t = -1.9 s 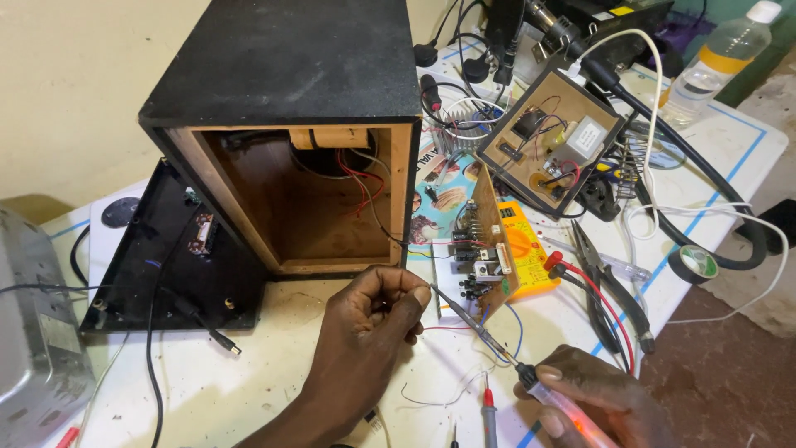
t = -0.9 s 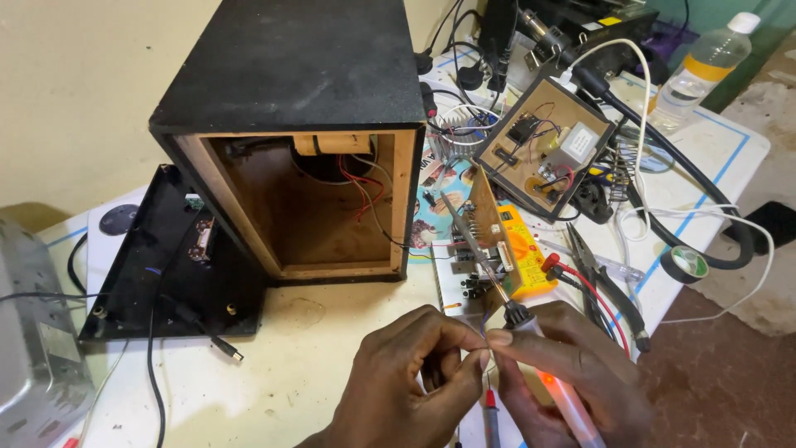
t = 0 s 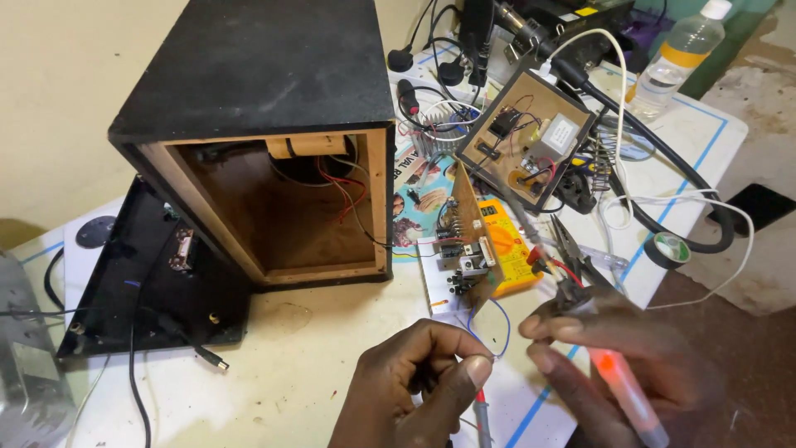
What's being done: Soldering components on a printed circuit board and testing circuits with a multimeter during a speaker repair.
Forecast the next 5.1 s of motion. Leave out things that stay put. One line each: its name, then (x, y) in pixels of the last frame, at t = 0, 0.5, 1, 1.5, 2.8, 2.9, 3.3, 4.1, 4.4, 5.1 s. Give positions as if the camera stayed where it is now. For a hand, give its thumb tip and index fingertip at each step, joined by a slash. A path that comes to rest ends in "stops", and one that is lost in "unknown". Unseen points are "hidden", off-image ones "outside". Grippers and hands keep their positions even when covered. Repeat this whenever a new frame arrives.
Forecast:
soldering iron with translucent glowing handle: (571, 296) (535, 319) (526, 333) (531, 322) (568, 318) (571, 321) (550, 329) (616, 335) (554, 405) (537, 404)
thin brown insulated wire: (489, 356) (493, 359) (502, 375) (505, 378) (490, 368) (489, 363) (510, 382) (465, 334) (445, 306) (436, 302)
left hand: (484, 361)/(485, 365) (489, 369)/(483, 375) (496, 385)/(491, 391) (497, 386)/(495, 385) (489, 379)/(487, 375) (486, 371)/(483, 368) (501, 387)/(496, 389) (458, 344)/(460, 348) (441, 318)/(445, 313) (430, 310)/(433, 308)
right hand: (536, 350)/(565, 325) (507, 374)/(526, 343) (509, 389)/(513, 365) (518, 389)/(537, 350) (553, 395)/(569, 351) (544, 381)/(574, 352) (525, 387)/(551, 361) (626, 409)/(600, 359) (581, 435)/(580, 437) (546, 396)/(570, 431)

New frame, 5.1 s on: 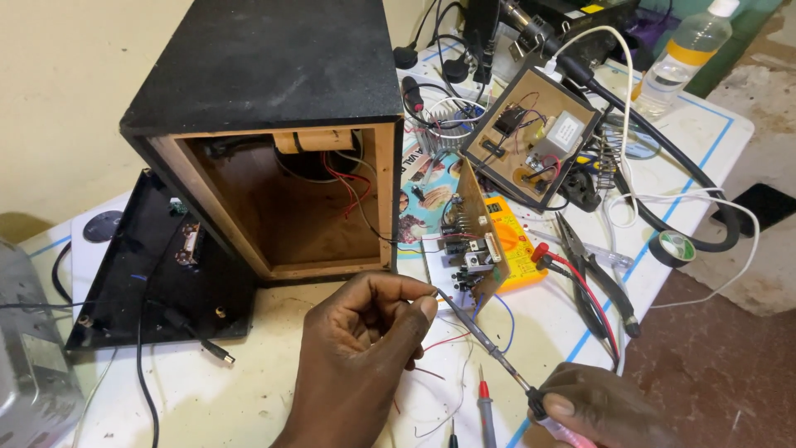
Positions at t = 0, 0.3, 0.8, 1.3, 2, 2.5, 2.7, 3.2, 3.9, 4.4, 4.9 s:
soldering iron with translucent glowing handle: (537, 401) (541, 402) (575, 354) (521, 301) (501, 319) (482, 338) (510, 345) (531, 314) (557, 255) (528, 252) (523, 256)
green and tan printed circuit board: (478, 234) (478, 234) (478, 234) (478, 234) (478, 234) (478, 234) (478, 234) (478, 234) (474, 240) (464, 237) (462, 236)
thin brown insulated wire: (437, 297) (438, 299) (448, 299) (481, 347) (472, 358) (477, 356) (479, 355) (485, 354) (450, 324) (443, 305) hidden
left hand: (430, 305)/(434, 303) (434, 305)/(437, 303) (440, 307)/(442, 310) (477, 353)/(474, 352) (467, 364)/(434, 357) (463, 366)/(414, 354) (463, 356)/(416, 344) (477, 355)/(436, 355) (439, 331)/(445, 332) (442, 305)/(439, 311) (448, 299)/(445, 298)
right hand: (546, 393)/(571, 428) (562, 405)/(566, 429) (594, 373)/(562, 368) (496, 347)/(515, 318) (481, 380)/(499, 343) (457, 394)/(454, 351) (481, 394)/(485, 362) (495, 364)/(539, 335) (510, 318)/(557, 261) (489, 291)/(536, 249) (487, 291)/(533, 252)

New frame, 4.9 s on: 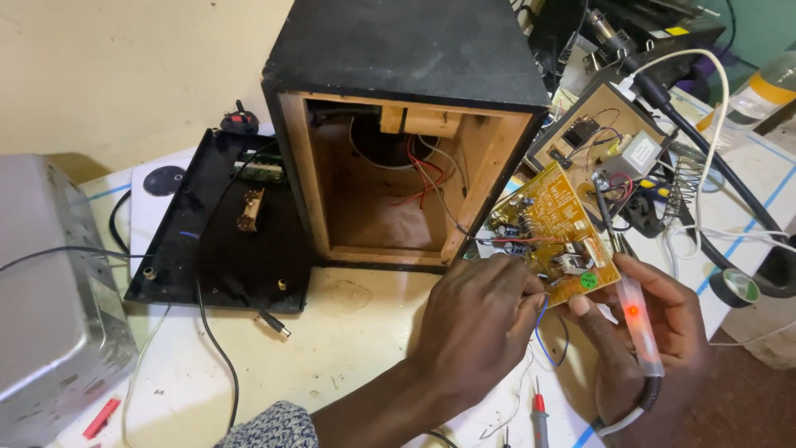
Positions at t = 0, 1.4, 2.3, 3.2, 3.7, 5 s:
soldering iron with translucent glowing handle: (621, 265) (619, 263) (610, 266) (678, 307) (662, 399) (645, 384)
green and tan printed circuit board: (551, 236) (550, 234) (557, 237) (534, 259) stops
thin brown insulated wire: hidden (547, 297) (530, 300) (513, 367) (489, 359) (472, 375)
left hand: (538, 298)/(534, 297) (542, 302)/(541, 296) (537, 297)/(533, 302) (526, 308)/(523, 302) (524, 289)/(523, 289) (520, 294)/(521, 298)
right hand: (576, 296)/(630, 263) (577, 299)/(623, 263) (563, 308)/(612, 266) (753, 384)/(682, 307) (716, 413)/(692, 400) (658, 439)/(661, 360)

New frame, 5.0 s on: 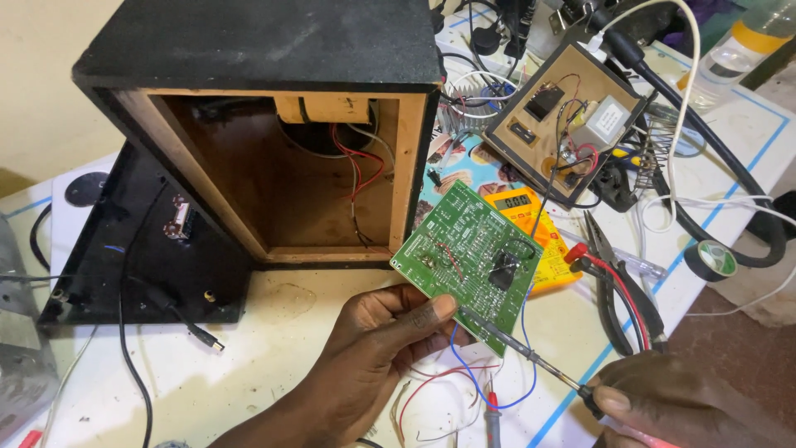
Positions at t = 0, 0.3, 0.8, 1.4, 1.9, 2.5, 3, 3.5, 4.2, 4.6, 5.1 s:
soldering iron with translucent glowing handle: (592, 396) (591, 395) (593, 382) (675, 362) (625, 383) (612, 337) (581, 351) (583, 348) (579, 348) (562, 357) (564, 357)
green and tan printed circuit board: (468, 261) (470, 262) (472, 262) (462, 295) (462, 295) (462, 295) (462, 295) (462, 292) (467, 293) stops
thin silver solder wire: (460, 428) (460, 428) (460, 428) (460, 428) outside (377, 412) (432, 343) (427, 343) (428, 342) hidden hidden
left hand: (453, 305)/(458, 307) (452, 305)/(460, 306) (450, 303)/(452, 305) (400, 414)/(399, 389) outside (398, 351)/(411, 318) (419, 341)/(437, 332) (416, 345)/(432, 312) (413, 342)/(445, 283) (399, 339)/(444, 278) (399, 334)/(444, 272)
right hand: outside/(606, 371) (603, 411)/(633, 414) (624, 415)/(597, 363) (713, 373)/(676, 330) (663, 381)/(623, 338) (667, 366)/(633, 310) (649, 351)/(604, 320) (637, 343)/(595, 323) (625, 350)/(597, 323) (621, 361)/(583, 330) (624, 352)/(588, 326)

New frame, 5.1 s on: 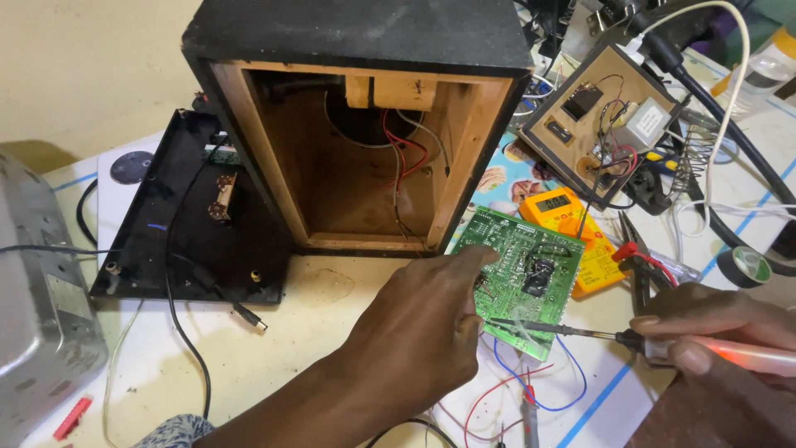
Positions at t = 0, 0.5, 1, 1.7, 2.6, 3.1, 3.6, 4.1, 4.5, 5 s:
soldering iron with translucent glowing handle: (631, 340) (749, 203) (791, 241) (733, 225) (720, 219) stops
green and tan printed circuit board: (514, 277) (511, 282) (511, 282) (514, 282) (512, 278) (500, 240) (500, 241) (500, 250) stops
red and grey multimeter probe: (530, 418) (530, 418) (530, 418) (530, 418) (530, 418) (531, 421) (629, 402) (579, 350) (584, 356) (575, 346)
thin brown insulated wire: (447, 373) (447, 373) hidden hidden (452, 370) (431, 387) (451, 391) (449, 371) (446, 370) (442, 372)
left hand: (452, 316)/(496, 258) (388, 262)/(410, 235) (517, 353)/(509, 290) (499, 359)/(498, 295) (474, 284)/(443, 256) (475, 254)/(464, 229) (463, 269)/(460, 271) (458, 267)/(455, 293) (472, 299)/(453, 289) (464, 290)/(447, 289)
right hand: (677, 343)/(637, 317) outside outside (738, 267)/(748, 237) (573, 396)/(581, 348) (515, 439)/outside (595, 407)/(602, 407) (524, 322)/(542, 324) (525, 327)/(544, 327) (510, 316)/(525, 305)

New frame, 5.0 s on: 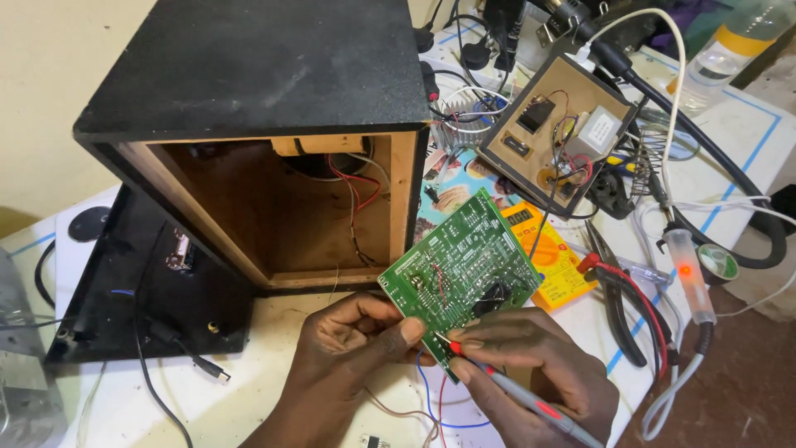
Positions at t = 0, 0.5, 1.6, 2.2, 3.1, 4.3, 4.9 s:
green and tan printed circuit board: (461, 279) (463, 274) (465, 274) (466, 279) (468, 279) (466, 275) (472, 261)
red and grey multimeter probe: (512, 389) (502, 393) (511, 405) (516, 408) (515, 413) (516, 406) (553, 396)
thin brown insulated wire: (404, 413) (401, 414) (411, 418) (413, 421) (417, 420) (424, 422) (446, 418)
left hand: (418, 328)/(402, 327) (419, 326)/(410, 327) (429, 330)/(422, 335) (432, 332)/(424, 335) (433, 332)/(423, 336) (446, 336)/(436, 335) (461, 322)/(454, 317)
right hand: (452, 359)/(464, 348) (448, 359)/(461, 355) (458, 368)/(468, 367) (459, 373)/(471, 373) (454, 373)/(462, 379) (502, 404)/(473, 361) (500, 374)/(509, 353)

